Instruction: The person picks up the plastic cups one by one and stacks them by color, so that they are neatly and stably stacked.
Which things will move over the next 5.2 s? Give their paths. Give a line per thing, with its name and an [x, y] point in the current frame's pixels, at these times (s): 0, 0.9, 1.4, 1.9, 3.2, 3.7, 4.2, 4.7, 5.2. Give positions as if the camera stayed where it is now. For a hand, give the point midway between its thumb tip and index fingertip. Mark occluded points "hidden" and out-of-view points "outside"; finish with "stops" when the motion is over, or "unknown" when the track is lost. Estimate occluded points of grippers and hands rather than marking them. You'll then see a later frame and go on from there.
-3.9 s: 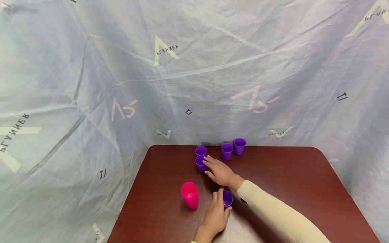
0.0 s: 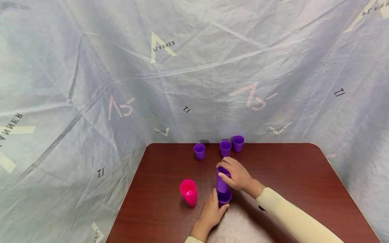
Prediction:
purple plastic cup: [223, 180] [224, 189] [224, 192] [225, 194] stops
right hand: [218, 171] [218, 187] [218, 191] [218, 194] [221, 179] [223, 165] [222, 159] [220, 155] [219, 151]

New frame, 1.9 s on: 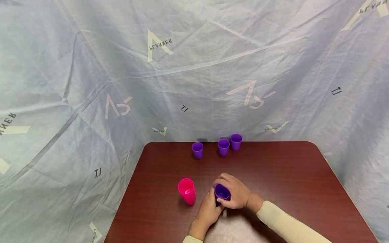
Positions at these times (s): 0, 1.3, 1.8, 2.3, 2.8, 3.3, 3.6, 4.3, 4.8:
purple plastic cup: [224, 147] [224, 147] [224, 147] [224, 147] [224, 147] [224, 147] [224, 147] [223, 150] [222, 156]
right hand: [216, 193] [219, 178] [221, 163] [220, 158] [218, 154] [217, 150] [219, 149] stops

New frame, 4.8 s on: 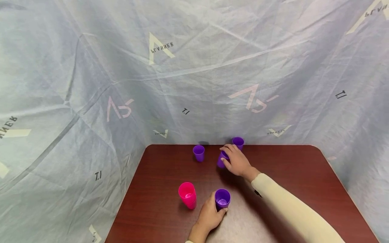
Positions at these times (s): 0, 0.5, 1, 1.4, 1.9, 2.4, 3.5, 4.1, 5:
purple plastic cup: [223, 160] [227, 169] [226, 174] [226, 181] [224, 190] [222, 195] stops
right hand: [222, 154] [225, 161] [224, 165] [222, 171] [219, 181] [218, 193] [213, 197] [210, 192] [209, 168]

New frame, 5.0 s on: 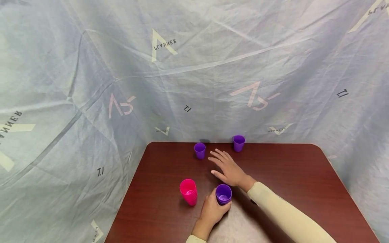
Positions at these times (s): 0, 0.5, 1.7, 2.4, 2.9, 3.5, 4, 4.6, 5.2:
purple plastic cup: [200, 151] [200, 151] [200, 151] [198, 151] [203, 154] [207, 156] [211, 157] [218, 162] [220, 167]
right hand: [210, 166] [201, 161] [196, 154] [198, 152] [203, 152] [207, 151] [211, 154] [216, 153] [219, 157]

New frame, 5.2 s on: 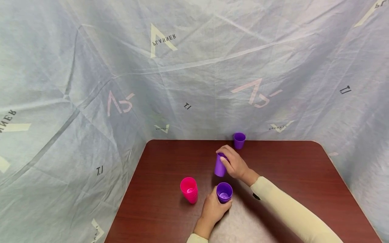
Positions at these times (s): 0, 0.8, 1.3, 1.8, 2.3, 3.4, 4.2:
purple plastic cup: [221, 165] [226, 176] [226, 181] [225, 187] stops
right hand: [220, 155] [223, 171] [222, 177] [219, 184] [218, 191] [223, 183] [230, 159]

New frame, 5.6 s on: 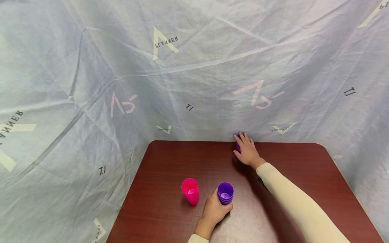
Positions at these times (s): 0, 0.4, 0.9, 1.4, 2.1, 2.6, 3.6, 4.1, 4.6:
purple plastic cup: [239, 142] [239, 142] [239, 141] [239, 144] [240, 147] [237, 147] [232, 158] [229, 167] [227, 173]

